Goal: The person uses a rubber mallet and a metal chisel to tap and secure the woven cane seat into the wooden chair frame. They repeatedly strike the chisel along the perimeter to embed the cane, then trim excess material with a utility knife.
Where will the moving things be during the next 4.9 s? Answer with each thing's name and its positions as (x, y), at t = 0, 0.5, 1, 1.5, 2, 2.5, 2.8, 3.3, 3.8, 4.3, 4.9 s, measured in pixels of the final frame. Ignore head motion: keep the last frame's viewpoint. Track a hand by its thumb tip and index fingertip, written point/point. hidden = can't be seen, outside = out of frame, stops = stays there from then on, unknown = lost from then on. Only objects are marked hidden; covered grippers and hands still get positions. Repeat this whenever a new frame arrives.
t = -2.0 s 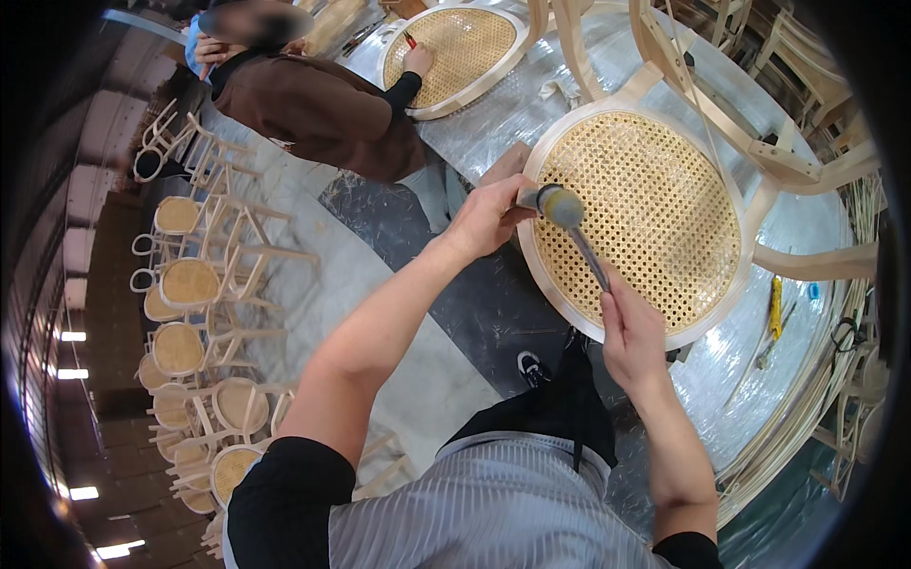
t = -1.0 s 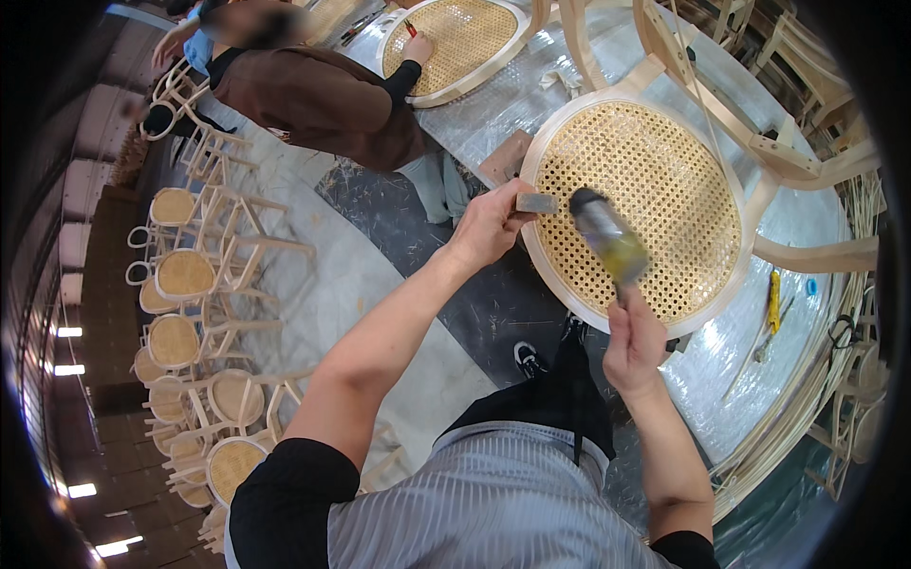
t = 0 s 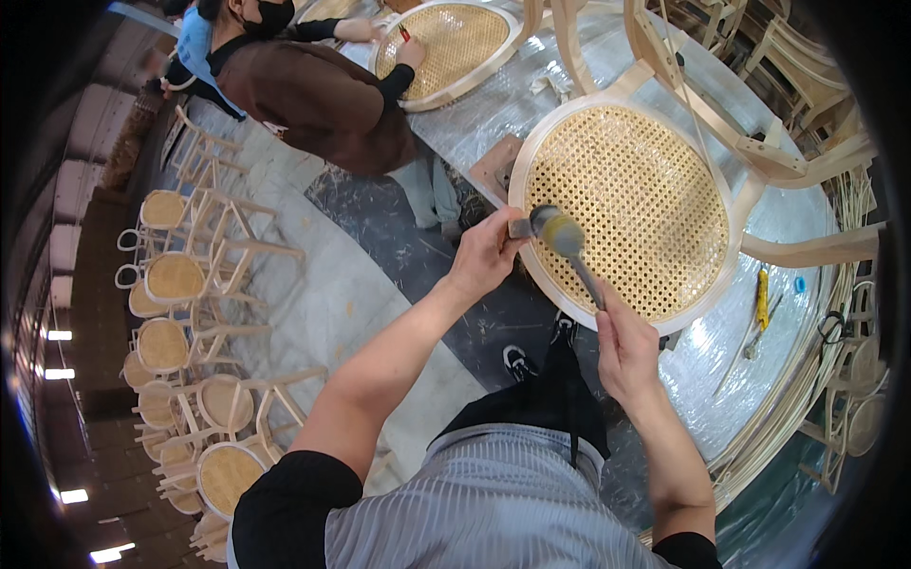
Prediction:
rubber mallet with metal handle: (569, 250) (568, 253) (571, 262) (591, 249) (571, 239) (570, 248) (591, 234) (588, 239) (579, 244) (550, 264) (561, 272)
gray-topped wedge chisel: (520, 228) (523, 234) (523, 240) (525, 250) (523, 261) (521, 269) (519, 283) (521, 280) stops
left hand: (527, 237)/(526, 217) (521, 242)/(528, 225) (526, 247)/(526, 229) (531, 254)/(525, 241) (532, 264)/(523, 252) (534, 276)/(524, 263) (532, 282)/(522, 268) (534, 282)/(524, 266) stops
right hand: (602, 314)/(602, 280) (601, 314)/(599, 284) (603, 316)/(598, 287) (616, 305)/(610, 275) (624, 298)/(612, 270) (627, 301)/(614, 278) (647, 295)/(633, 268) (645, 297)/(629, 269) (638, 300)/(623, 273) (620, 293)/(603, 270) (618, 309)/(601, 282)

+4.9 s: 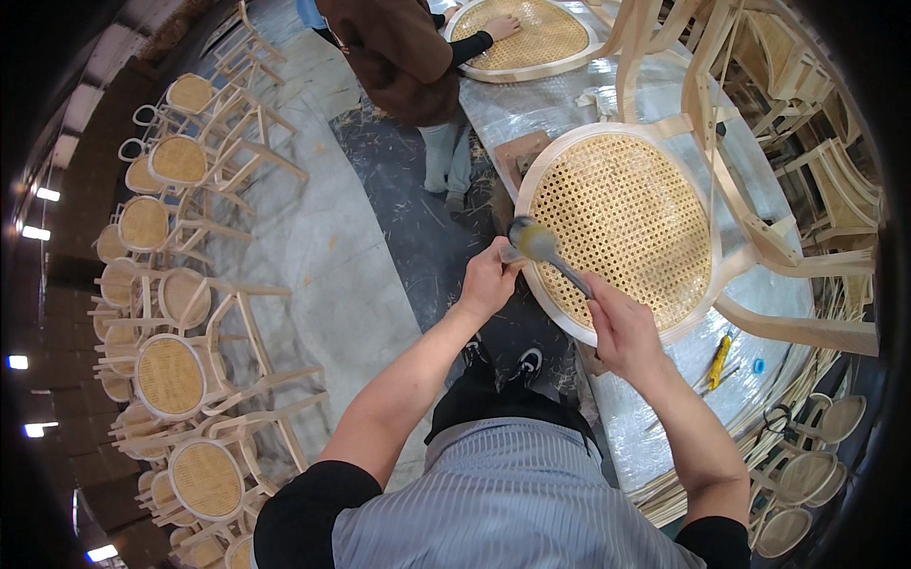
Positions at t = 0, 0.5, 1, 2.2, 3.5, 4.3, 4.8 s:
rubber mallet with metal handle: (548, 253) (552, 257) (549, 250) (562, 286) (579, 300) (585, 316) (608, 324)
gray-topped wedge chisel: (511, 253) (513, 259) (518, 265) (527, 278) (534, 288) (542, 297) (543, 302)
left hand: (522, 257)/(519, 247) (525, 262)/(520, 253) (528, 272)/(524, 258) (537, 285)/(532, 274) (543, 296)/(540, 282) (553, 307)/(548, 294) (557, 311)/(554, 298)
right hand: (587, 303)/(580, 275) (590, 308)/(584, 278) (596, 313)/(589, 284) (609, 340)/(603, 311) (624, 347)/(617, 321) (629, 363)/(623, 335) (640, 367)/(636, 335)

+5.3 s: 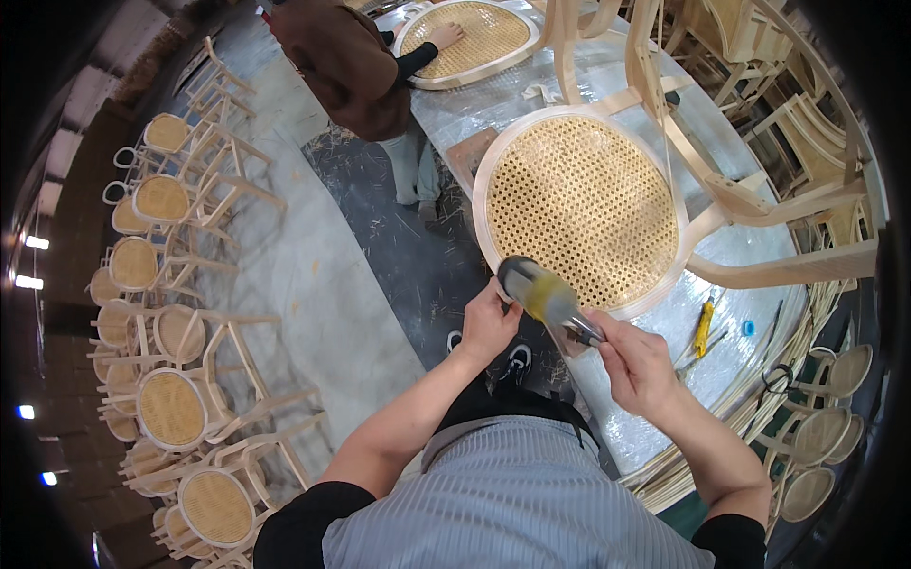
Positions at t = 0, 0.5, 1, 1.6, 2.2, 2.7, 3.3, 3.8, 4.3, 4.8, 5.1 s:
rubber mallet with metal handle: (559, 307) (569, 292) (567, 288) (587, 289) (642, 368) (623, 370) (585, 392) (734, 304) (713, 245) (700, 254) (697, 249)
gray-topped wedge chisel: (504, 294) (521, 298) (532, 299) (535, 301) (557, 284) (671, 239) (687, 265) (688, 265) (685, 263) (676, 265) (675, 266)
left hand: (524, 298)/(519, 283) (532, 305)/(526, 288) (543, 308)/(534, 299) (544, 312)/(539, 295) (567, 301)/(574, 278) (667, 258)/(683, 246) (679, 275)/(694, 269) (679, 277)/(695, 272) (679, 276)/(695, 271) (670, 281)/(689, 274) (667, 284)/(684, 277)
right hand: (597, 344)/(588, 311) (610, 344)/(603, 312) (620, 350)/(610, 315) (630, 354)/(623, 320) (628, 423)/(630, 406) (577, 400)/(588, 385) (531, 404)/(547, 396) (660, 351)/(689, 343) (676, 312)/(705, 290) (658, 330)/(687, 311) (654, 326)/(684, 308)

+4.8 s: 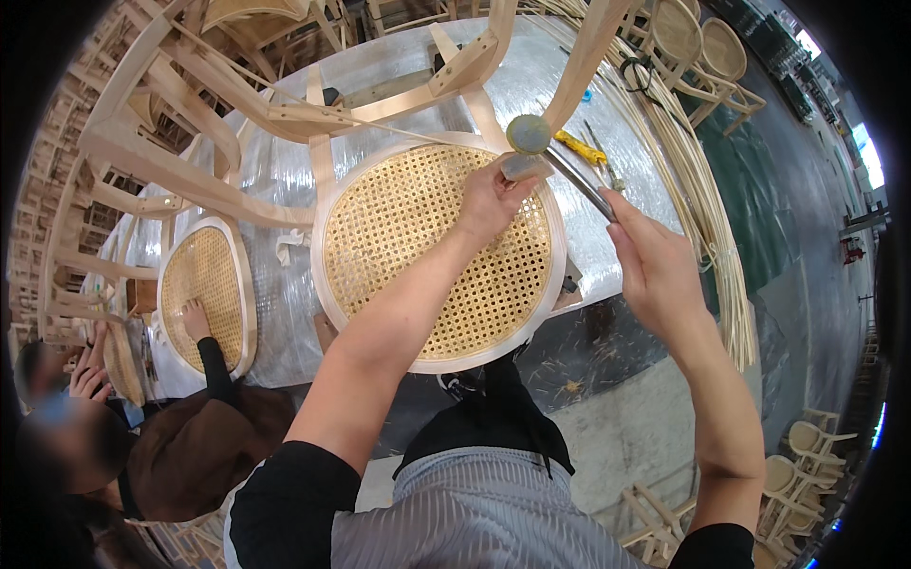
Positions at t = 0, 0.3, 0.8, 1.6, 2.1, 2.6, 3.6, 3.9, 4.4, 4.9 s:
rubber mallet with metal handle: (547, 151) (542, 154) (569, 172) (580, 195) (584, 199) (577, 193) (573, 228) (571, 238) (570, 255) (606, 220)
gray-topped wedge chisel: (524, 168) (524, 170) (532, 176) (537, 191) (536, 199) (537, 204) (533, 221) (551, 220) (560, 219) (539, 228)
left hand: (540, 181)/(536, 156) (542, 186)/(537, 162) (548, 191)/(543, 167) (554, 205)/(551, 180) (553, 211)/(552, 189) (552, 213)/(549, 191) (549, 227)/(550, 207) (542, 229)/(548, 210) (542, 240)/(544, 219) (547, 238)/(547, 221)
right hand: (613, 233)/(605, 193) (610, 238)/(602, 197) (626, 250)/(623, 212) (628, 269)/(628, 229) (626, 278)/(626, 237) (628, 281)/(625, 239) (624, 297)/(623, 257) (621, 306)/(620, 263) (623, 314)/(616, 273) (646, 306)/(647, 267)

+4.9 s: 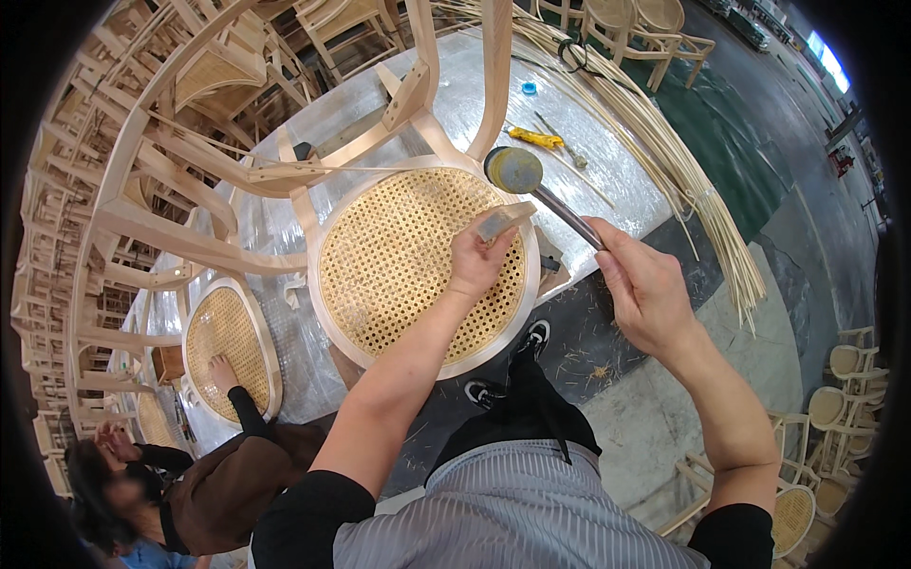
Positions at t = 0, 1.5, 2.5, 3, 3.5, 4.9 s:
rubber mallet with metal handle: (537, 189) (524, 221) (521, 216) (538, 215) (524, 224) (523, 228)
gray-topped wedge chisel: (504, 220) (508, 229) (507, 232) (511, 242) stops
left hand: (513, 228)/(510, 213) (521, 234)/(521, 216) (522, 242)/(519, 225) (518, 252)/(515, 231) (524, 253)/(522, 232) (529, 259)/(530, 242)
right hand: (600, 255)/(589, 218) (593, 278)/(581, 245) (595, 284)/(582, 246) (603, 278)/(593, 245) (590, 294)/(580, 257) (589, 295)/(579, 265)

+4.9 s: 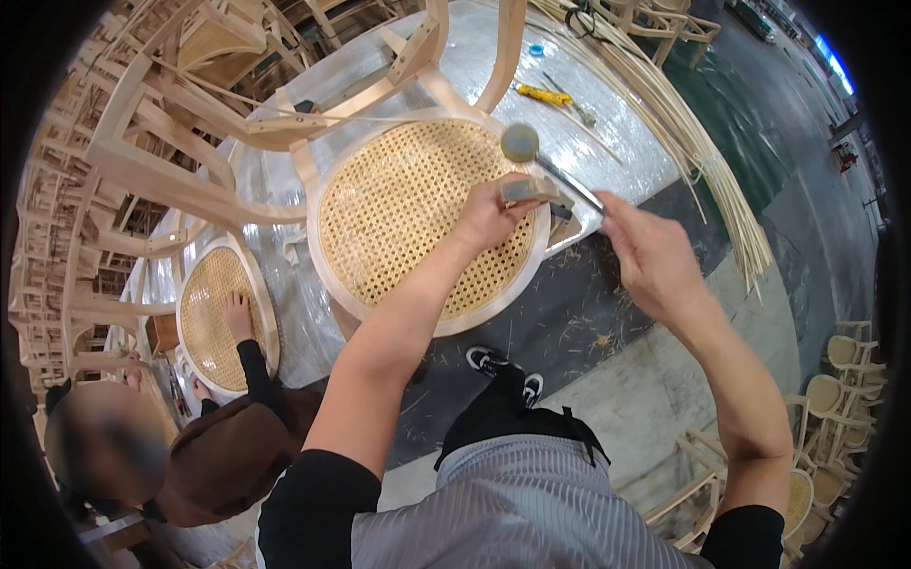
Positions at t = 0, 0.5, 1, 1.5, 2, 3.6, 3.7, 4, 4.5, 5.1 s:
rubber mallet with metal handle: (539, 159) (565, 166) (551, 193) (547, 207) (533, 210) (537, 257) (543, 230) (520, 237) (536, 260) (521, 312)
gray-topped wedge chisel: (527, 191) (527, 200) (533, 210) (525, 216) (520, 220) (522, 240) (528, 230) (509, 229) (499, 241) (529, 247)
left hand: (541, 203)/(541, 187) (537, 215)/(535, 194) (544, 225)/(544, 206) (534, 227)/(533, 211) (531, 229)/(527, 214) (526, 245)/(527, 226) (538, 245)/(538, 225) (525, 246)/(524, 222) (522, 249)/(522, 234) (517, 257)/(521, 240)
right hand: (609, 230)/(597, 199) (624, 242)/(614, 207) (615, 263)/(602, 230) (608, 279)/(600, 240) (597, 288)/(588, 247) (599, 306)/(588, 267) (609, 296)/(599, 259) (596, 306)/(585, 270) (603, 320)/(592, 283) (580, 339)/(569, 303)

